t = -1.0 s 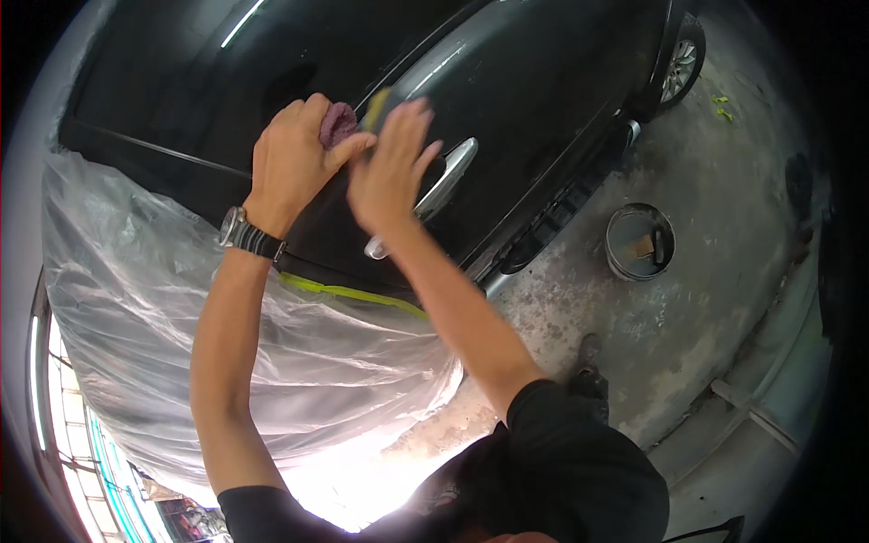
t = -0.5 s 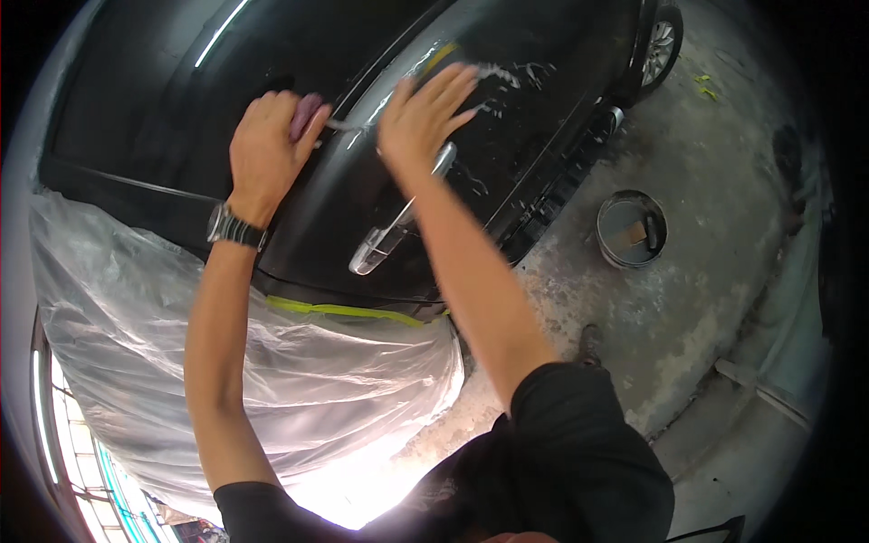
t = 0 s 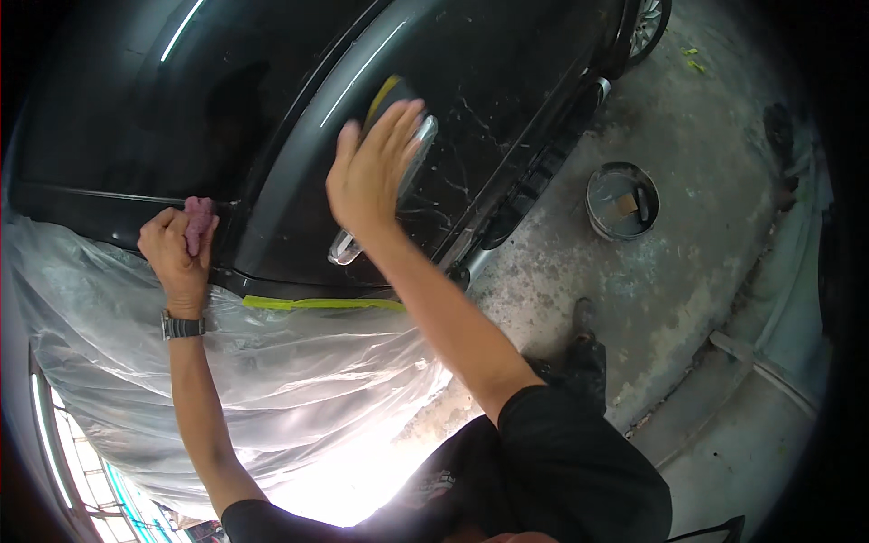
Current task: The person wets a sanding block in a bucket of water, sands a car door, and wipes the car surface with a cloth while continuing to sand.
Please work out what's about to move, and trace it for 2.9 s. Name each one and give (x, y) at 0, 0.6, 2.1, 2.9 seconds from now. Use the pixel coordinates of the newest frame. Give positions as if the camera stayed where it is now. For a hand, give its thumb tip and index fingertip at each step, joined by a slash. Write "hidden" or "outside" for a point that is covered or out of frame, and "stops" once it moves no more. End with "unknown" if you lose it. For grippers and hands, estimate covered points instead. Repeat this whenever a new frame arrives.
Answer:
pink cloth: (198, 223) (197, 213) (210, 196) (228, 161)
yellow and gray sanding block: (388, 111) (336, 152) (286, 270) hidden
left hand: (215, 222)/(197, 208) (211, 205)/(186, 203) (222, 193)/(198, 185) (245, 166)/(222, 164)
right hand: (345, 130)/(399, 106) (305, 187)/(350, 134) (297, 301)/(280, 252) (382, 123)/(387, 86)

